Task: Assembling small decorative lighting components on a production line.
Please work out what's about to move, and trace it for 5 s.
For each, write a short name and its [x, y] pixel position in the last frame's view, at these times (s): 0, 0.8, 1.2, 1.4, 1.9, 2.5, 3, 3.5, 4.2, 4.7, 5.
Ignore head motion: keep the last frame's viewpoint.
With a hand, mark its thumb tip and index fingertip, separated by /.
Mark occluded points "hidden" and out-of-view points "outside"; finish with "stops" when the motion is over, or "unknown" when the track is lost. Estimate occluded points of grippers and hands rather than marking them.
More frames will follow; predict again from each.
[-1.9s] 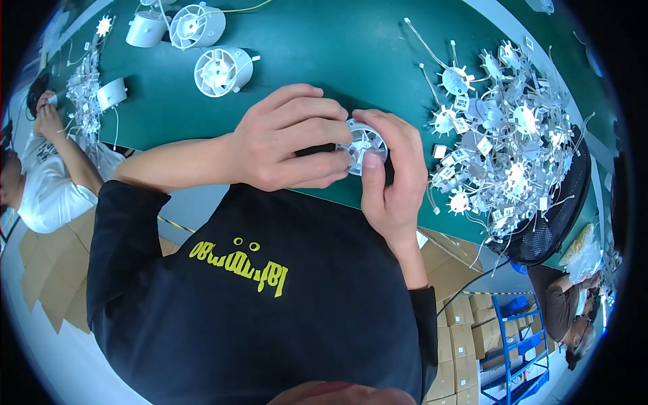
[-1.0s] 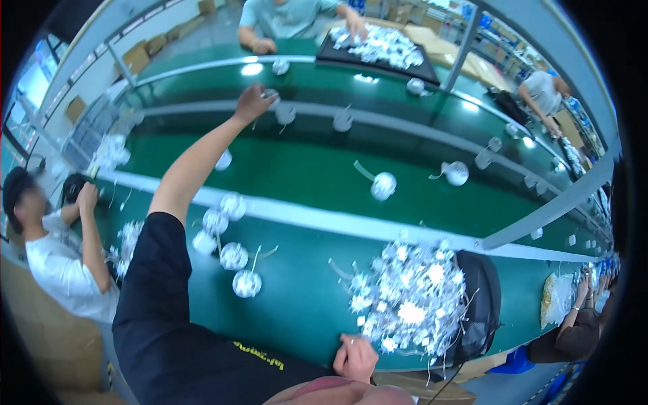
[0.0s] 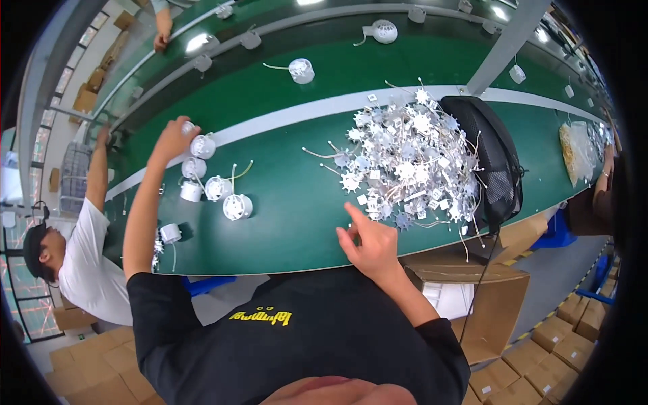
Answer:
white round plastic housing: [188, 130] [314, 200] [313, 199] [313, 199] [313, 199] [313, 200] [314, 200] [307, 199] [305, 205] stops
star-shaped LED board with wire: hidden [359, 210] [318, 220] [304, 203] [322, 239] [323, 199] [332, 195] [324, 200] [313, 205] [317, 209] [315, 212]
left hand: [194, 132]/[187, 120] [314, 219]/[318, 184] [308, 219]/[322, 225] [297, 215]/[309, 219] [310, 246]/[317, 240] [303, 201]/[304, 188] [302, 195]/[297, 166] [305, 206]/[307, 182] [305, 214]/[304, 198] [310, 224]/[305, 203] [309, 222]/[306, 204]
right hand: [345, 229]/[350, 210] [378, 208]/[369, 205] [301, 264]/[294, 256] [306, 269]/[293, 261] [328, 244]/[327, 225] [328, 196]/[329, 198] [329, 195]/[333, 195] [326, 194]/[329, 186] [320, 204]/[314, 189] [321, 209]/[315, 193] [322, 216]/[314, 195]

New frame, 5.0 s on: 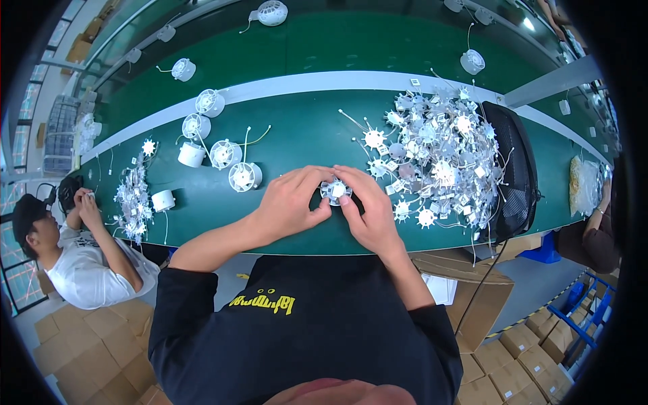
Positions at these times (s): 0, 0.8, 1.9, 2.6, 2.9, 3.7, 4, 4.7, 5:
white round plastic housing: [336, 190] [333, 192] [346, 196] [291, 71] outside outside stops
white round plastic housing: outside outside outside outside outside outside [233, 6] [338, 197] [314, 199]
left hand: [327, 199]/[329, 180] [321, 202]/[324, 181] [326, 206]/[323, 201] [324, 92]/[316, 63] outside outside [242, 16]/[231, 8] [327, 180]/[334, 156] [336, 213]/[342, 202]
right hand: [344, 195]/[340, 171] [348, 204]/[340, 169] [342, 194]/[339, 170] [386, 224]/[379, 215] [390, 225]/[389, 215] [388, 224]/[384, 216] [385, 222]/[384, 214] [396, 201]/[402, 196] [453, 198]/[451, 196]

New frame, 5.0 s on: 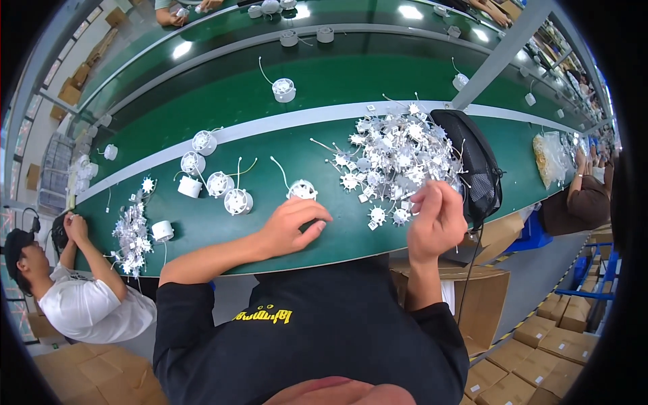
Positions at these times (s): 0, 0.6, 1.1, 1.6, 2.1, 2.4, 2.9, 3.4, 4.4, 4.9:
white round plastic housing: [302, 192] [302, 192] [302, 192] [306, 205] [308, 197] [308, 197] [311, 209] [306, 207] [302, 207] [297, 206]
star-shaped LED board with wire: [413, 206] [309, 192] [326, 231] [357, 196] [336, 212] [325, 215] [318, 178] [321, 178] [329, 203] [317, 206]
left hand: [321, 226]/[325, 215] [301, 191]/[307, 201] [312, 235]/[318, 229] [296, 228]/[303, 203] [320, 220]/[321, 201] [313, 220]/[315, 202] [304, 223]/[312, 196] [305, 223]/[302, 219] [301, 222]/[300, 215] [308, 222]/[304, 207]
right hand: [414, 185]/[412, 184] [296, 258]/[296, 251] [331, 224]/[319, 227] [360, 193]/[348, 196] [344, 205]/[332, 206] [333, 211]/[328, 212] [322, 173]/[319, 172] [322, 181]/[321, 180] [329, 210]/[327, 205] [322, 208]/[317, 196]

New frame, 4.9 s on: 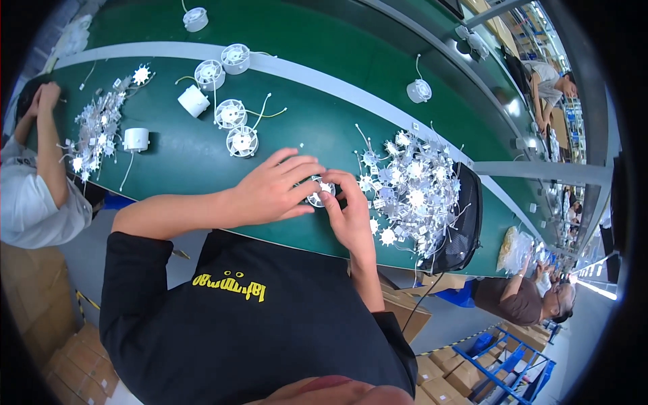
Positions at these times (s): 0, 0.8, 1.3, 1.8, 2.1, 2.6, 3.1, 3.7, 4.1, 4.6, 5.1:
white round plastic housing: [320, 191] [333, 4] outside outside outside outside outside outside outside hidden hidden
white round plastic housing: [406, 11] [406, 11] [353, 36] [322, 55] [341, 175] [329, 155] [329, 155] [329, 155] [329, 180] [331, 183] [322, 188]
star-shaped LED board with wire: [323, 190] [321, 2] hidden hidden hidden hidden hidden hidden hidden hidden hidden
star-shaped LED board with wire: hidden hidden hidden hidden [371, 241] [307, 190] [335, 227] [353, 216] [368, 229] [340, 165] [338, 154]
left hand: [306, 201]/[313, 187] [317, 13]/outside outside [307, 65]/[318, 42] [333, 181]/[351, 158] [307, 195]/[312, 204] [320, 224]/[339, 213] [340, 209]/[359, 200] [318, 193]/[330, 190] [308, 195]/[315, 188] [306, 204]/[309, 198]
right hand: [324, 193]/[326, 179] [381, 207]/[384, 203] [417, 258]/[421, 257] [417, 245]/[418, 241] [387, 234]/[388, 229] [285, 248]/[282, 243] [352, 225]/[325, 218] [355, 216]/[346, 208] [393, 226]/[389, 219] [340, 173]/[344, 168] [335, 159]/[337, 154]

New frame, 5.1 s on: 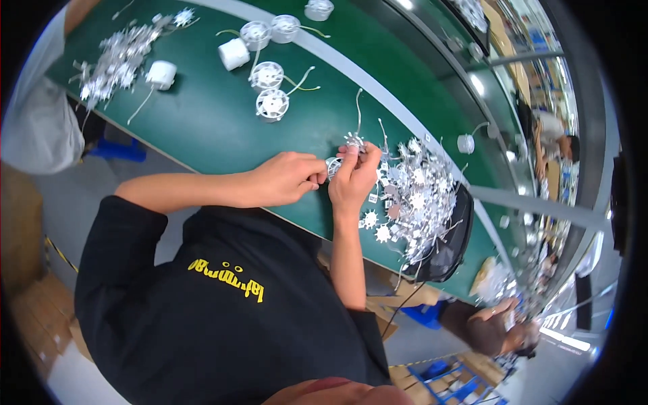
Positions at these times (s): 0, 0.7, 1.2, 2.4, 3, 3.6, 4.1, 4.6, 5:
white round plastic housing: [335, 169] [324, 183] [330, 187] outside [445, 14] hidden hidden hidden hidden
white round plastic housing: [466, 144] [466, 144] [466, 144] [466, 144] [405, 76] [334, 144] stops
star-shaped LED board with wire: [353, 143] [338, 187] [330, 187] hidden hidden hidden hidden hidden hidden
star-shaped LED board with wire: hidden hidden hidden [353, 220] [367, 213] [375, 211] [318, 187] [314, 208] [320, 212]
left hand: [311, 183]/[317, 178] [320, 169]/[323, 163] [322, 190]/[335, 172] outside [400, 88]/[415, 76] [318, 190]/[337, 179] [318, 189]/[326, 194] [304, 200]/[322, 199] [307, 204]/[328, 200]
right hand: [349, 146]/[352, 143] [334, 189]/[336, 187] [329, 190]/[340, 179] [346, 226]/[348, 222] [364, 228]/[368, 224] [372, 212]/[372, 213] [302, 214]/[302, 202] [336, 220]/[325, 194] [332, 213]/[316, 210]

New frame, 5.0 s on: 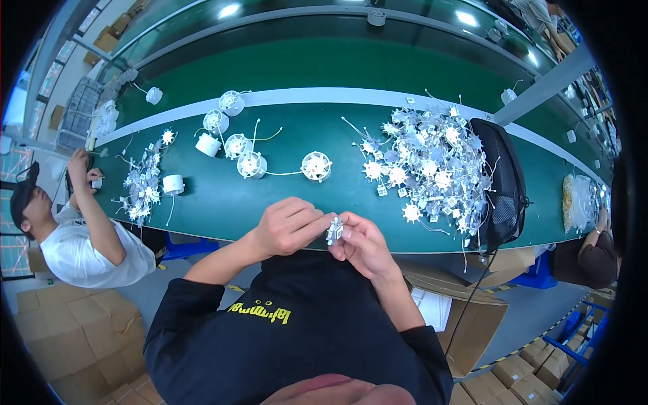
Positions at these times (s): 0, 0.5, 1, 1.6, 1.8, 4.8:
white round plastic housing: [316, 166] [331, 186] [342, 203] [346, 204] [346, 204] [309, 74]
star-shaped LED board with wire: [334, 230] [387, 189] [348, 177] [364, 201] [355, 202] hidden
left hand: [320, 229]/[332, 217] [326, 198]/[329, 180] [326, 203]/[325, 195] [332, 205]/[333, 197] [331, 207]/[329, 202] [319, 88]/[309, 67]
right hand: [344, 226]/[331, 230] [397, 185]/[380, 180] [348, 181]/[347, 178] [356, 207]/[355, 203] [357, 207]/[357, 202] unknown

